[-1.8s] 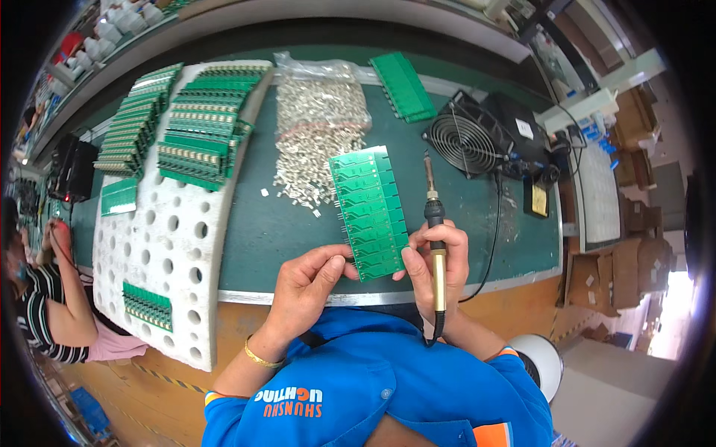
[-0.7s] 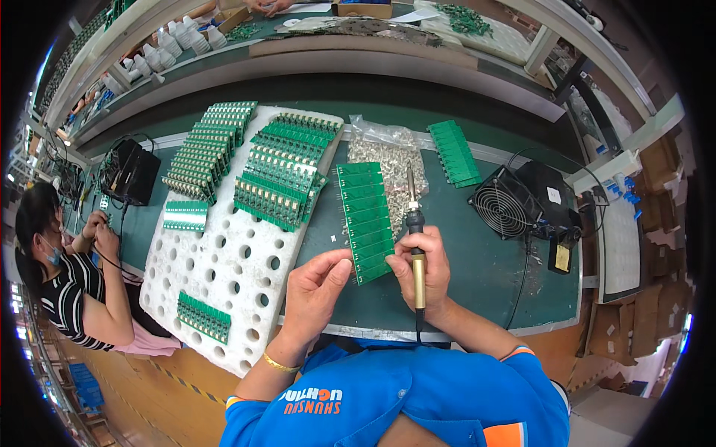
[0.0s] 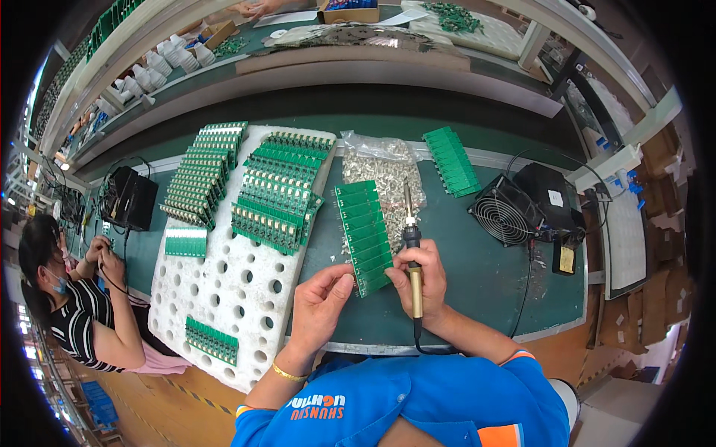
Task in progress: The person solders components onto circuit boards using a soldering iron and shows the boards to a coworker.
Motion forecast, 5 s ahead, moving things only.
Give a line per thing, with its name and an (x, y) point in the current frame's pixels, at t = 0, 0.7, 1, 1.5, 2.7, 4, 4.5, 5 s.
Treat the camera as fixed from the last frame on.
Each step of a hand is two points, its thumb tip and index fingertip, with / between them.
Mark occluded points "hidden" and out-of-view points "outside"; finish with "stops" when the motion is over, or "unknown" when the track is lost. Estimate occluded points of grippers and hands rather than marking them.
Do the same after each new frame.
soldering iron: (412, 239) (418, 242) (422, 246) (425, 249) (523, 282) (518, 278) (516, 278) (480, 280)
green circuit board panel: (365, 237) (369, 236) (372, 237) (376, 238) (448, 144) (440, 156) (449, 160) (445, 163)
thin solder wire: hidden hidden hidden hidden (404, 256) (404, 264) (408, 276) hidden
left hand: (350, 280)/(356, 269) (352, 277)/(359, 268) (353, 279)/(361, 271) (356, 277)/(363, 268) (438, 162)/(441, 167) (455, 176)/(456, 182) (451, 187)/(451, 188) (407, 285)/(419, 279)
right hand: (387, 268)/(402, 254) (392, 270)/(406, 257) (396, 271)/(411, 260) (400, 272)/(415, 262) (495, 297)/(513, 294) (489, 295)/(507, 288) (485, 297)/(505, 289) (462, 305)/(467, 295)

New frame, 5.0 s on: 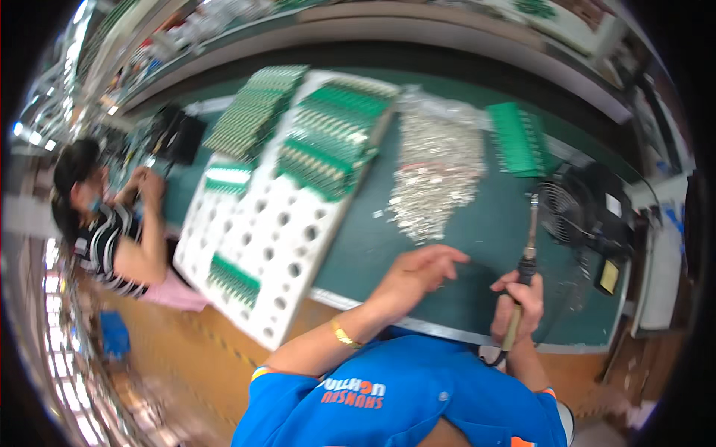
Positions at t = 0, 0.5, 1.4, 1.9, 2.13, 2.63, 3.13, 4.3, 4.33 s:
soldering iron: (526, 270) (455, 289) (455, 289) (459, 287) (461, 287) (460, 290) (487, 282) (488, 268) (489, 267)
green circuit board panel: (234, 279) (234, 279) (247, 274) (245, 276) (245, 277) (228, 271) (425, 278) (435, 285) (435, 285)
thin solder wire: hidden hidden (236, 309) (213, 244) (233, 246) (294, 253) (381, 260) hidden hidden
left hand: (449, 258)/(463, 255) (426, 310)/(428, 324) (228, 276)/(208, 272) (237, 272)/(210, 252) (233, 268)/(212, 258) (184, 262)/(188, 269) (392, 308)/(396, 286) (423, 294)/(435, 274) (422, 294)/(434, 274)
right hand: (501, 294)/(509, 284) (433, 305)/(439, 305) (439, 306)/(442, 303) (445, 305)/(442, 300) (440, 303)/(444, 302) (433, 307)/(445, 303) (446, 311)/(470, 298) (460, 287)/(472, 277) (460, 286)/(472, 277)

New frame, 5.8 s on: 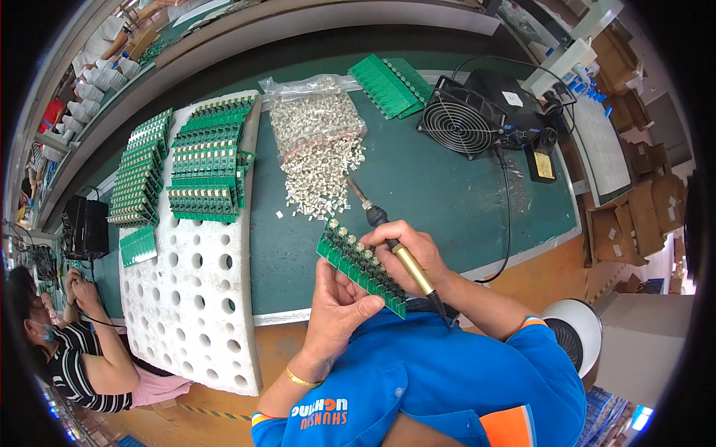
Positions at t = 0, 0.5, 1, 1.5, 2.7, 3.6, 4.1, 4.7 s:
soldering iron: (379, 220) (357, 237) (356, 225) (361, 249) (364, 247) (376, 239) stops
green circuit board panel: (361, 268) (357, 288) (331, 302) (317, 301) (314, 298) (330, 291) stops
thin solder wire: hidden (296, 259) (261, 294) (251, 306) (251, 312) (261, 302) stops
left hand: (383, 298)/(348, 244) (377, 315)/(343, 251) (352, 319)/(316, 278) (334, 315)/(298, 281) (298, 326)/(297, 276) (270, 303)/(312, 273) (278, 299)/(315, 273) (279, 295)/(318, 272)
right hand: (380, 251)/(374, 236) (370, 279)/(357, 257) (357, 273)/(352, 248) (379, 295)/(364, 255) (360, 286)/(363, 265) (373, 277)/(375, 254) stops

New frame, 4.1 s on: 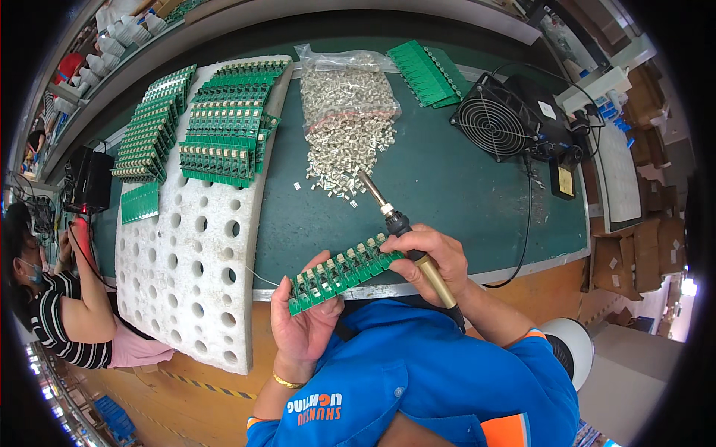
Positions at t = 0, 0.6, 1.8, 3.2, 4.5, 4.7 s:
soldering iron: (399, 226) (401, 227) (406, 222) (412, 314) (387, 314) (355, 316)
green circuit board panel: (343, 274) (344, 272) (348, 269) (319, 264) (212, 316) (168, 342)
thin solder wire: (266, 279) (266, 276) (274, 272) hidden (180, 381) (163, 404)
left hand: (283, 276)/(326, 253) (285, 272)/(329, 252) (297, 268)/(338, 251) (301, 309)/(285, 258) (187, 354)/(183, 309) (160, 379)/(151, 347)
right hand: (389, 266)/(396, 243) (392, 268)/(398, 243) (397, 259)/(403, 237) (420, 326)/(408, 328) (399, 328)/(385, 334) (376, 337)/(360, 330)

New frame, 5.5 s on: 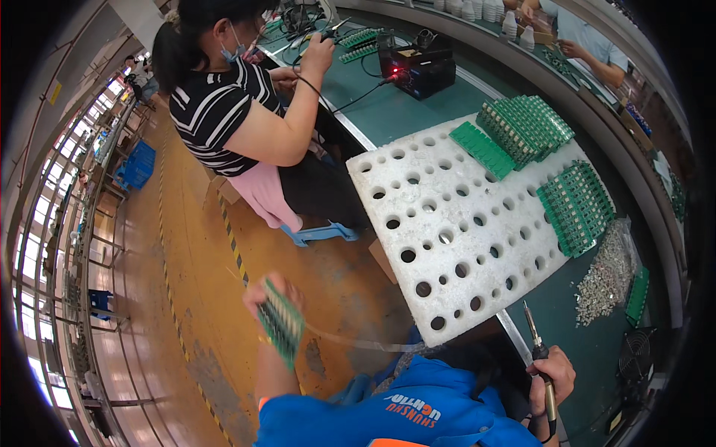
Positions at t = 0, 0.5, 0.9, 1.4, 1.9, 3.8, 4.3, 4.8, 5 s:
soldering iron: (540, 355) (559, 344) (535, 301) (514, 266) stops
green circuit board panel: (281, 323) (322, 238) (379, 175) (377, 164) (380, 159) (385, 133) (381, 135) (372, 131) (377, 128)
thin solder wire: (324, 334) (329, 276) (332, 235) (336, 195) (323, 151) (340, 124) (337, 121) (324, 116) (326, 116)
left hand: (258, 297)/(282, 292) (285, 236)/(312, 218) (349, 166)/(365, 161) (350, 157)/(339, 138) (373, 166)/(367, 148) (371, 123)/(367, 126) (366, 122)/(367, 124) (361, 118)/(361, 120) (358, 120)/(359, 118)
right hand: (535, 378)/(540, 361) (544, 367)/(550, 357) (520, 320)/(526, 308) (494, 286)/(503, 276) stops

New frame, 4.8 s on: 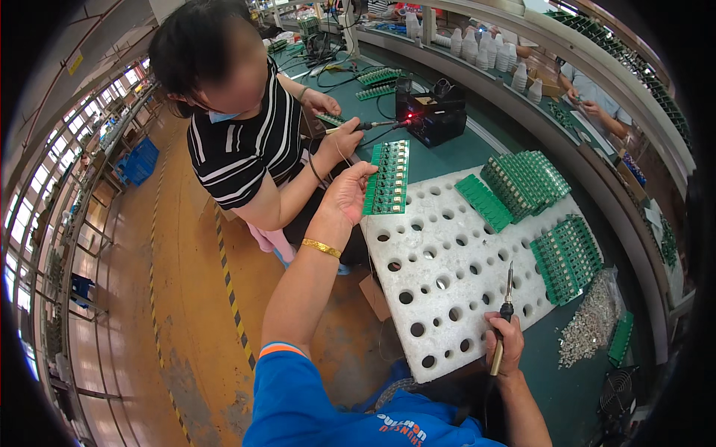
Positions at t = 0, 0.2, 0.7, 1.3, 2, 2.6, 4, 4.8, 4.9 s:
soldering iron: (506, 313) (507, 312) (506, 313) (507, 313) (508, 313) (505, 312) (501, 312) (511, 332) (511, 336)
green circuit board panel: (386, 178) (391, 175) (383, 179) (384, 184) (386, 184) (384, 183) (384, 186) (470, 301) (473, 307)
thin solder wire: (343, 156) (344, 157) (337, 165) (333, 167) (335, 168) (333, 170) (340, 175) hidden hidden
left hand: (378, 164)/(377, 165) (374, 165)/(375, 163) (372, 168)/(370, 169) (370, 169)/(371, 170) (373, 169)/(380, 170) (369, 169)/(377, 171) (368, 174)/(377, 173) (453, 293)/(452, 273) (456, 299)/(455, 279)
right hand: (486, 330)/(495, 320) (487, 330)/(495, 320) (488, 330)/(495, 320) (489, 330)/(494, 320) (488, 329)/(495, 321) (487, 330)/(494, 320) (483, 329)/(492, 321) (479, 359)/(498, 346) (479, 361)/(498, 349)

